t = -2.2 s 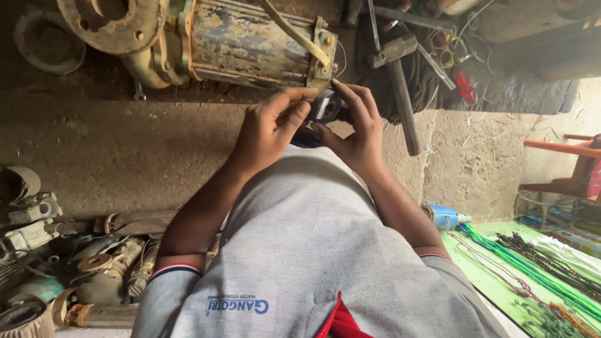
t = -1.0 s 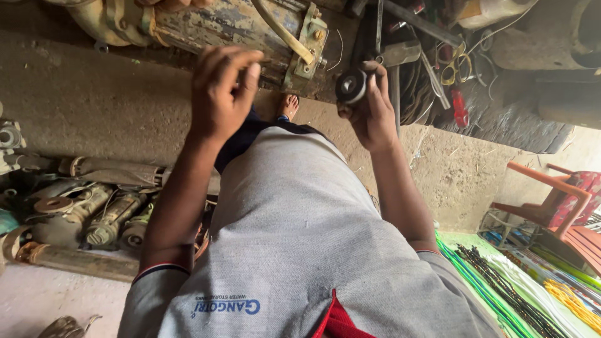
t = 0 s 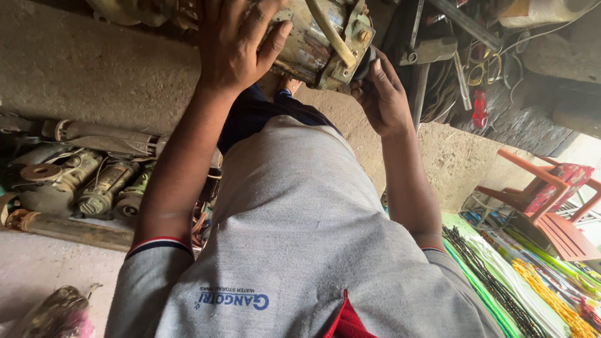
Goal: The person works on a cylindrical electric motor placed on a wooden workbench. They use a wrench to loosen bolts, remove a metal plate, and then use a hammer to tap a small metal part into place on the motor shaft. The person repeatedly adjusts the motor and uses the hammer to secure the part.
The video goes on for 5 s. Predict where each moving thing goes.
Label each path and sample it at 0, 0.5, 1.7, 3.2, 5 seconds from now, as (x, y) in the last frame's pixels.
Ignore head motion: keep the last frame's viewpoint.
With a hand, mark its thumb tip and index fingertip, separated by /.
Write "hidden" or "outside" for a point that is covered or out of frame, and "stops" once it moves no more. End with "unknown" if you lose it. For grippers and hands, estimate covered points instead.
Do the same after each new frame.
left hand: (283, 28)/outside (280, 29)/outside outside outside unknown
right hand: (379, 64)/(364, 47) (373, 64)/(364, 51) (365, 81)/(379, 52) (392, 66)/(370, 63) (394, 28)/(400, 11)

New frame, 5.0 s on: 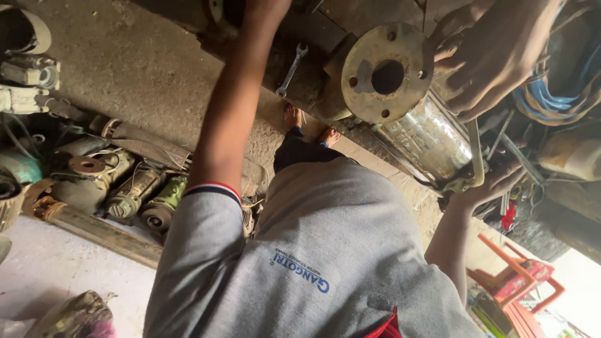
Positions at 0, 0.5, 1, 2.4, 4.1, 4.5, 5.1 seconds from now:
large block-headed hammer: hidden hidden hidden (472, 180) (441, 197) (441, 197) (460, 221)
right hand: (516, 167)/(519, 152) (518, 165)/(507, 158) (513, 176)/(511, 174) (453, 195)/(477, 191) unknown

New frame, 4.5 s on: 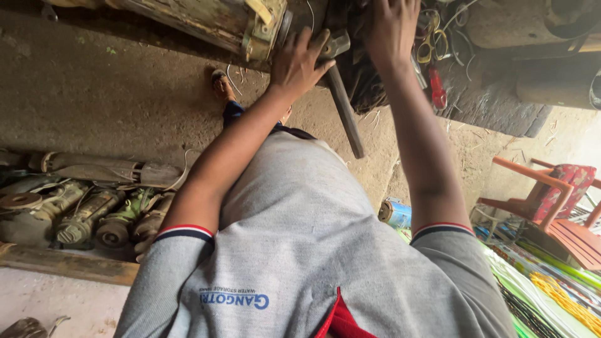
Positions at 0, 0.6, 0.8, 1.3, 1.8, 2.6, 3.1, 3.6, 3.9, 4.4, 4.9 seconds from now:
large block-headed hammer: (338, 86) (330, 83) (329, 78) (334, 66) stops
smaller metal-handled hammer: (394, 9) (394, 9) (394, 9) outside (350, 53) (383, 44) (332, 52) (350, 61) (411, 44) (341, 43) (359, 58)
small metal sleeve: hidden hidden hidden hidden hidden (298, 57) (304, 49) (312, 40) (300, 56) (306, 47) (312, 38)
left hand: (330, 64)/(320, 29) (303, 69)/(280, 60) (311, 58)/(290, 48) (309, 45)/(305, 35) (320, 48)/(311, 24) (314, 66)/(295, 44) (312, 67)/(293, 45) (320, 40)/(314, 30) (317, 62)/(297, 39) (312, 66)/(296, 43) (320, 40)/(314, 25)
right hand: (367, 14)/outside (327, 96)/(323, 69) (334, 77)/(334, 57) (366, 9)/outside (355, 85)/(362, 58) (381, 89)/(393, 60) (340, 84)/(344, 56) (353, 91)/(361, 63) (398, 92)/(412, 68) (349, 83)/(353, 54) (358, 88)/(369, 61)

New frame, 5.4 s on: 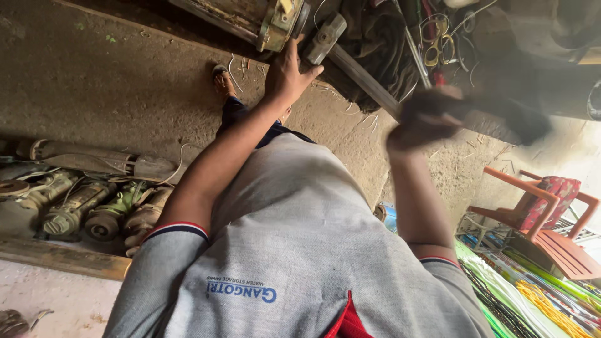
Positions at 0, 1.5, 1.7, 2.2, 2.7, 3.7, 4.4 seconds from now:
smaller metal-handled hammer: (474, 111) (351, 54) (368, 60) (413, 53) (354, 47) (391, 63) (390, 66)
small metal sleeve: (304, 56) hidden hidden (311, 50) (311, 48) (313, 44) hidden
left hand: (322, 69)/(301, 34) (324, 65)/(311, 33) (325, 48)/(322, 24) (325, 63)/(308, 20) (318, 62)/(308, 26) (326, 54)/(312, 24) (330, 51)/(327, 44)
right hand: (413, 104)/(416, 95) (359, 86)/(366, 58) (366, 91)/(379, 63) (400, 96)/(416, 67) (357, 88)/(364, 59) (381, 94)/(397, 67) (379, 100)/(394, 73)

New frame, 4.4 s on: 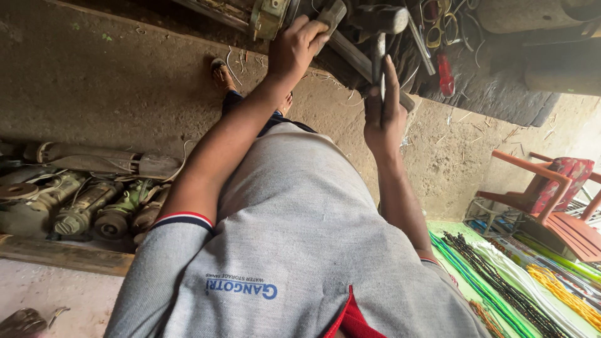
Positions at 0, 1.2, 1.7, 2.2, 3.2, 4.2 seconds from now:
smaller metal-handled hammer: (379, 53) (388, 11) (409, 33) stops
small metal sleeve: hidden hidden (313, 54) (314, 64) (330, 78) (364, 42)
left hand: (326, 39)/(321, 31) (328, 33)/(324, 17) (303, 49)/(313, 56) (301, 64)/(309, 68) (323, 97)/(322, 62) (296, 14)/(289, 5)
right hand: (377, 89)/(392, 60) (393, 33)/outside (340, 78)/(341, 69) (308, 93)/(314, 83) (324, 94)/(337, 96) (357, 45)/(360, 38)

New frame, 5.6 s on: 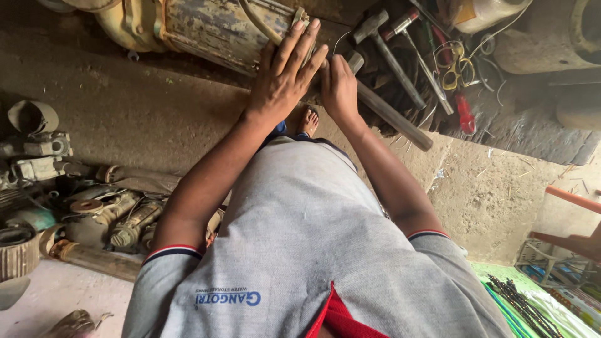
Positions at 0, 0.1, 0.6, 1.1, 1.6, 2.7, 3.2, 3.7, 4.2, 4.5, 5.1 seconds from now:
left hand: (306, 67)/(321, 46) (309, 69)/(322, 47) (312, 72)/(326, 50) (315, 72)/(327, 51) (313, 72)/(326, 51) (311, 73)/(325, 51) (312, 72)/(324, 53) (307, 99)/(307, 78) (246, 82)/(233, 68) (237, 78)/(224, 65) (243, 79)/(239, 68)
right hand: (324, 67)/(328, 71) (327, 58)/(327, 70) (327, 64)/(319, 71) (330, 64)/(326, 71) (331, 67)/(335, 62) (322, 70)/(325, 60) (325, 69)/(321, 65) (312, 75)/(324, 51) (319, 76)/(330, 53) (332, 62)/(333, 63) (430, 15)/(427, 2)

